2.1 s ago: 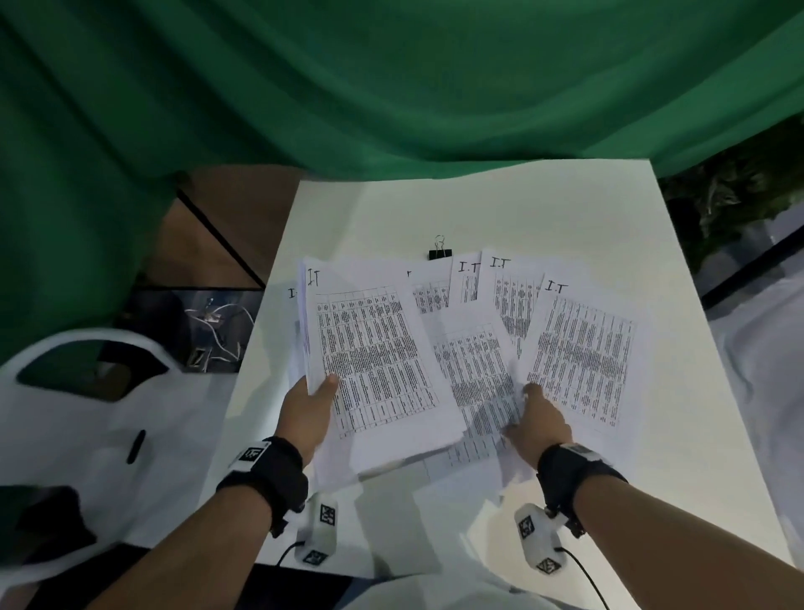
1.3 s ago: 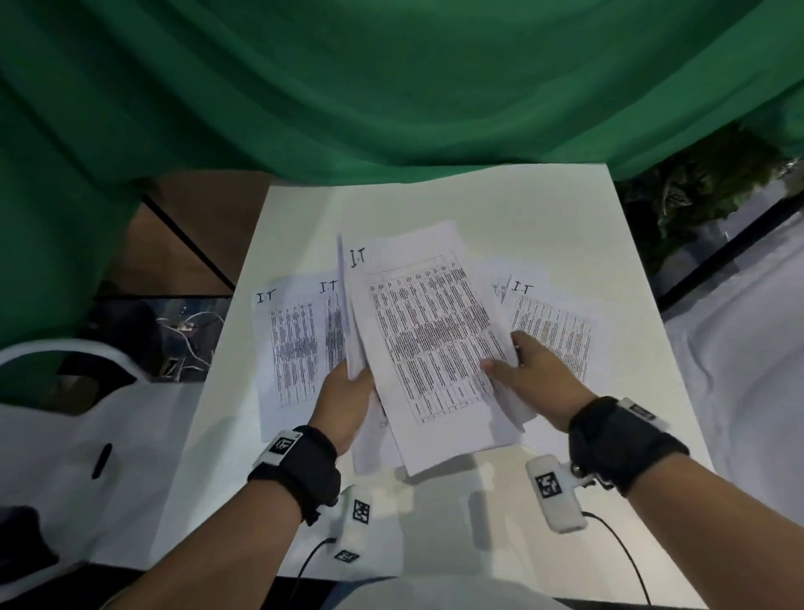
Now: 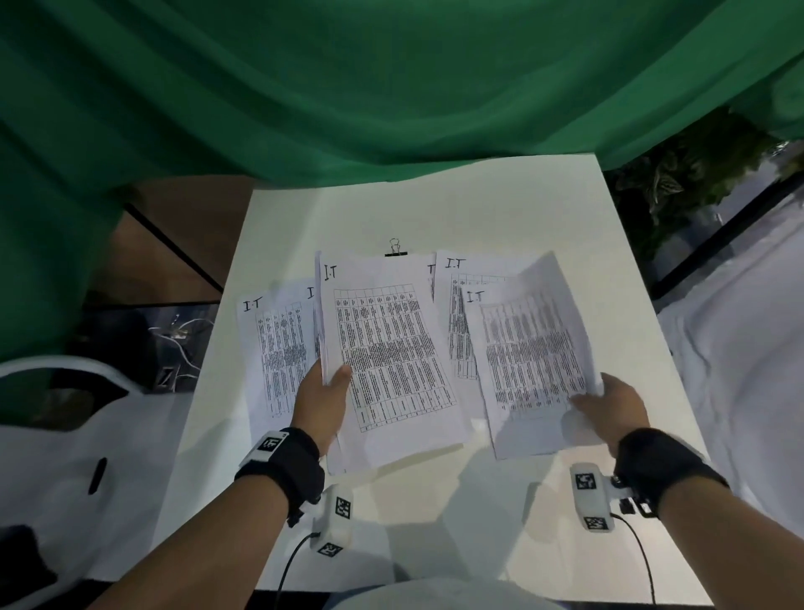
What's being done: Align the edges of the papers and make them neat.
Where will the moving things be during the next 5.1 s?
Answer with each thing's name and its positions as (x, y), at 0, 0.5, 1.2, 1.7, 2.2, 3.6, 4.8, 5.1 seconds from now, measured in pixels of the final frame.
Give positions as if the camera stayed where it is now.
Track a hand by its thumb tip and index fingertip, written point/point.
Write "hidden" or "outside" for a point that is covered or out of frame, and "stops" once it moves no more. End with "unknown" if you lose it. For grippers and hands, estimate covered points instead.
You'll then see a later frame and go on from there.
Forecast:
stack of printed papers: (387, 358) (381, 361) (400, 361) (402, 365) (400, 354) (434, 338) (451, 340) (457, 336)
printed sheet marked IT: (530, 356) (440, 327) hidden hidden hidden hidden hidden hidden
printed sheet marked IT: (279, 356) (279, 356) (279, 356) (275, 361) (164, 276) hidden hidden hidden
printed sheet marked IT: (313, 321) (313, 321) (313, 321) (313, 321) (313, 321) (325, 320) (297, 310) (390, 312)
left hand: (346, 363)/(336, 352) (368, 350)/(362, 343) (334, 351)/(339, 350) (271, 382)/(246, 380) (144, 329)/(151, 318) (343, 333)/(343, 343) (259, 345)/(273, 355) (349, 339)/(351, 335)
right hand: (575, 397)/(580, 395) (499, 364)/(501, 352) (436, 378)/(436, 374) (438, 382)/(439, 378) (435, 369)/(436, 362) (482, 355)/(477, 349) (494, 361)/(488, 354) (484, 354)/(492, 360)

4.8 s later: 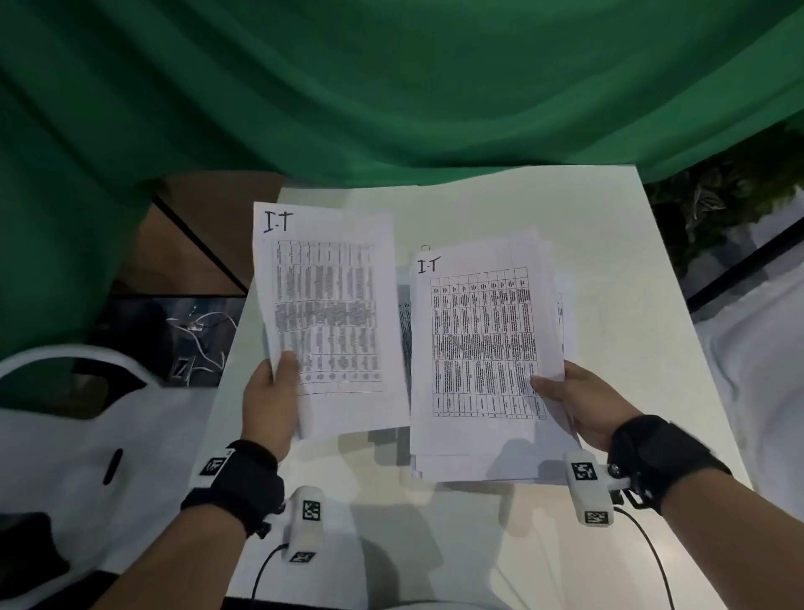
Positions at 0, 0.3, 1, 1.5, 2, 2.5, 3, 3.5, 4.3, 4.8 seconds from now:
stack of printed papers: (485, 356) (493, 353) (448, 361) (419, 352) (398, 353) (394, 369) (391, 356) (382, 352) (403, 363) (433, 335)
printed sheet marked IT: (329, 317) (429, 326) hidden hidden hidden hidden hidden hidden hidden hidden
printed sheet marked IT: (567, 321) (567, 321) (567, 321) (527, 352) (545, 347) (453, 358) hidden hidden hidden hidden
printed sheet marked IT: hidden hidden hidden (537, 330) (537, 330) (537, 330) (537, 330) (505, 355) (590, 281) (444, 330)
left hand: (290, 352)/(302, 362) (384, 351)/(383, 345) (406, 365)/(408, 355) (375, 358)/(379, 351) (358, 361)/(360, 354) (390, 370)/(390, 364) (347, 356)/(347, 346) (336, 357)/(338, 346) (361, 362)/(362, 352) (388, 315)/(390, 317)
right hand: (530, 381)/(523, 373) (521, 373)/(530, 381) (502, 378)/(492, 377) (526, 415)/(578, 391) (589, 397)/(591, 389) (527, 405)/(522, 394) (492, 357)/(491, 386) (552, 421)/(580, 392) (602, 364)/(598, 351) (493, 374)/(511, 374)

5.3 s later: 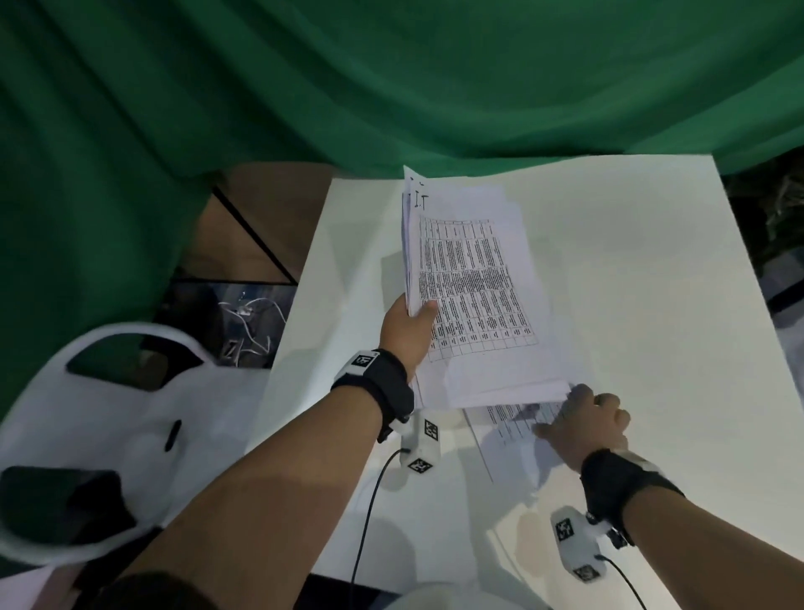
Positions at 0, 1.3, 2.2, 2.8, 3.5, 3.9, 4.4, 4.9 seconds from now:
stack of printed papers: (475, 292) (473, 286) (540, 305) (525, 314) (528, 317) (522, 330) (527, 334) (520, 332)
printed sheet marked IT: (518, 434) (664, 224) (546, 305) hidden hidden hidden hidden hidden
left hand: (433, 300)/(430, 290) (432, 294)/(429, 284) (473, 312)/(470, 299) (458, 325)/(453, 304) (459, 318)/(458, 300) (465, 335)/(459, 318) (454, 345)/(452, 321) (459, 317)/(458, 297)
right hand: (532, 424)/(576, 410) (679, 296)/(679, 293) (592, 297)/(585, 278) (575, 332)/(583, 308) (586, 332)/(579, 315) (577, 352)/(565, 334) (579, 360)/(567, 341) (573, 348)/(559, 338)

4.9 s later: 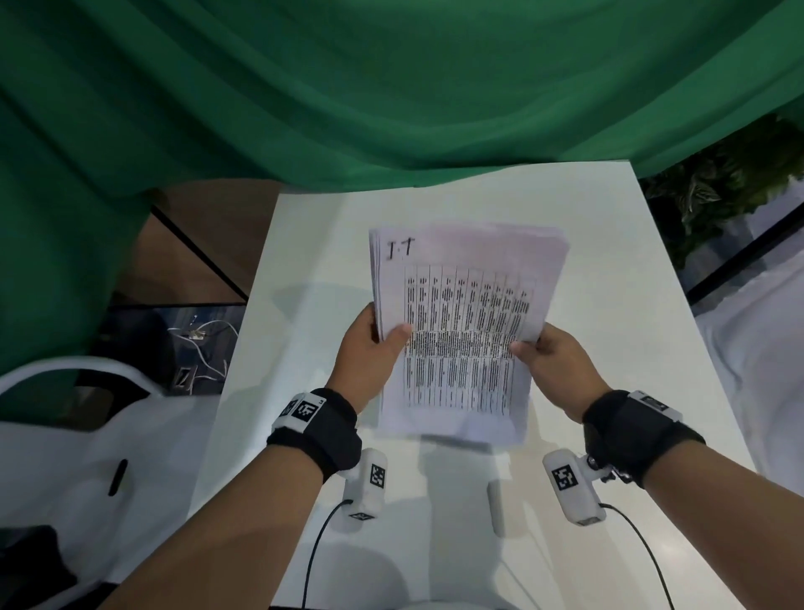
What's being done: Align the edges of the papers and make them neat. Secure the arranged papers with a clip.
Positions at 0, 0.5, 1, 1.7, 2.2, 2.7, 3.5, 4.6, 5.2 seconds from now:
stack of printed papers: (465, 335) (428, 353) (351, 334) (335, 336) (431, 351) (537, 368) (500, 323) (447, 364) (448, 368)
black binder clip: (418, 261) (413, 258) (408, 256) (403, 242) (484, 176) (612, 201) (514, 177) (438, 279) (441, 283)
left hand: (405, 324)/(403, 305) (371, 330)/(375, 316) (301, 318)/(304, 305) (285, 310)/(293, 302) (377, 302)/(389, 284) (476, 311)/(490, 290) (434, 291)/(442, 269) (387, 367)/(388, 334) (391, 383)/(385, 348)
right hand: (516, 345)/(503, 337) (470, 348)/(472, 353) (430, 264)/(429, 266) (416, 237)/(422, 229) (502, 178)/(501, 146) (624, 190)/(636, 167) (563, 268)/(607, 189) (482, 354)/(492, 342) (509, 363)/(513, 359)

